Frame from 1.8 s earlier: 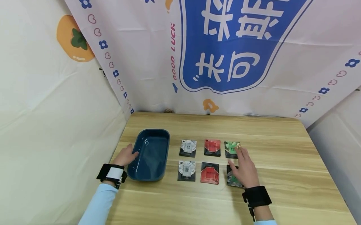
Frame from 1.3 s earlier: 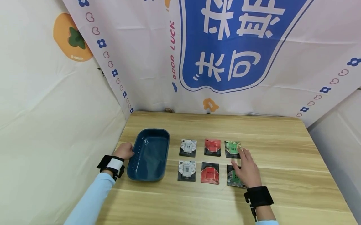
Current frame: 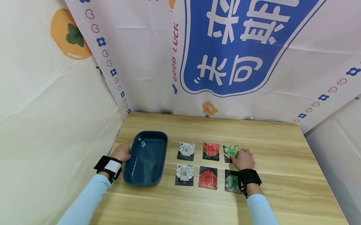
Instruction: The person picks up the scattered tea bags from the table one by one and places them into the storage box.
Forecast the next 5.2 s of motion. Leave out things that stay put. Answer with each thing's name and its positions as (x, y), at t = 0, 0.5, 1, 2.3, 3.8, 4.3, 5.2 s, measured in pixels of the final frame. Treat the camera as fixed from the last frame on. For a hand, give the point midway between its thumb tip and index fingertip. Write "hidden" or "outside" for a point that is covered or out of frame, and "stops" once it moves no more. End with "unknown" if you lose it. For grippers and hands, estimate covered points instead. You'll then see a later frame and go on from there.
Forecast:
green and black tea bag: (231, 154) (231, 154) (233, 151) (226, 147) (215, 145) (213, 145) (207, 145)
right hand: (231, 155) (232, 155) (232, 149) (223, 147) (212, 145) (210, 144) (204, 143)

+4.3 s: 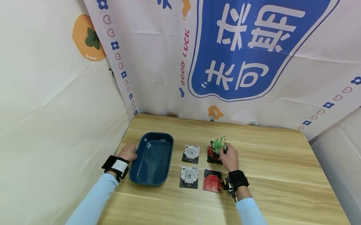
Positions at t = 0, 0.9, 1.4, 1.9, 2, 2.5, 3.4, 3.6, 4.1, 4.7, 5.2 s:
green and black tea bag: (218, 148) (213, 147) (209, 147) (206, 148) (205, 148) (201, 147) (196, 147) (194, 147) (192, 147) (188, 146) (185, 146)
right hand: (215, 147) (210, 146) (206, 147) (203, 147) (202, 147) (198, 147) (192, 147) (191, 147) (189, 147) (185, 146) (182, 146)

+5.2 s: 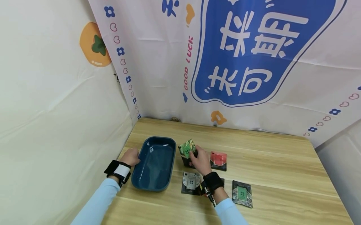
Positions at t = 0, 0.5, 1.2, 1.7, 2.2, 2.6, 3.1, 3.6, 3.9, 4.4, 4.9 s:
green and black tea bag: (187, 151) (184, 152) (178, 153) (174, 154) (172, 154) (171, 155) (169, 155) (167, 156) (165, 156) (162, 158) (151, 177)
right hand: (184, 151) (181, 152) (175, 153) (171, 155) (170, 155) (167, 156) (166, 156) (165, 158) (164, 159) (160, 159) (171, 155)

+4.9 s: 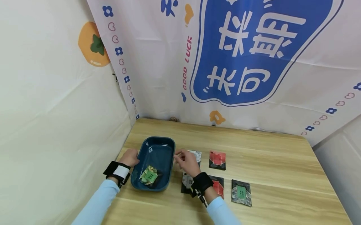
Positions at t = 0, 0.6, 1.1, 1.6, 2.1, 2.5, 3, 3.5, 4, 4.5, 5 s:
red and black tea bag: (217, 160) (217, 160) (217, 160) (217, 159) (216, 159) (217, 160) (217, 162) (213, 160) (210, 160) (206, 160) (203, 160)
right hand: (170, 155) (200, 152) (210, 155) (214, 156) (214, 154) (215, 159) (215, 160) (211, 160) (208, 160) (203, 159) (201, 159)

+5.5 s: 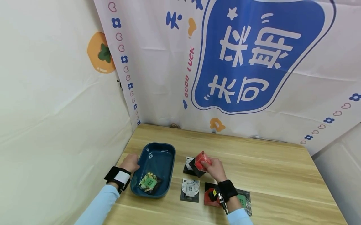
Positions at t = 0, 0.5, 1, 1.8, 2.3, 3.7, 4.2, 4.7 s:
red and black tea bag: (200, 164) (197, 163) (194, 163) (190, 162) (189, 161) (182, 163) (179, 163) (177, 164)
right hand: (197, 162) (195, 160) (192, 161) (188, 159) (187, 158) (178, 158) (176, 159) (174, 160)

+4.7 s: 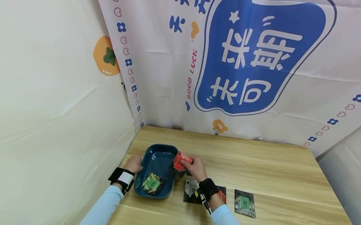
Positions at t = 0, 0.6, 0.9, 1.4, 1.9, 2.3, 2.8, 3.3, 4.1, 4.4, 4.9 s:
red and black tea bag: (180, 164) (180, 165) (178, 165) (175, 165) (171, 167) (169, 169) (167, 171) stops
right hand: (177, 161) (177, 161) (177, 161) (174, 162) (170, 162) (168, 164) (166, 165) (171, 160) (191, 159) (191, 161) (190, 163)

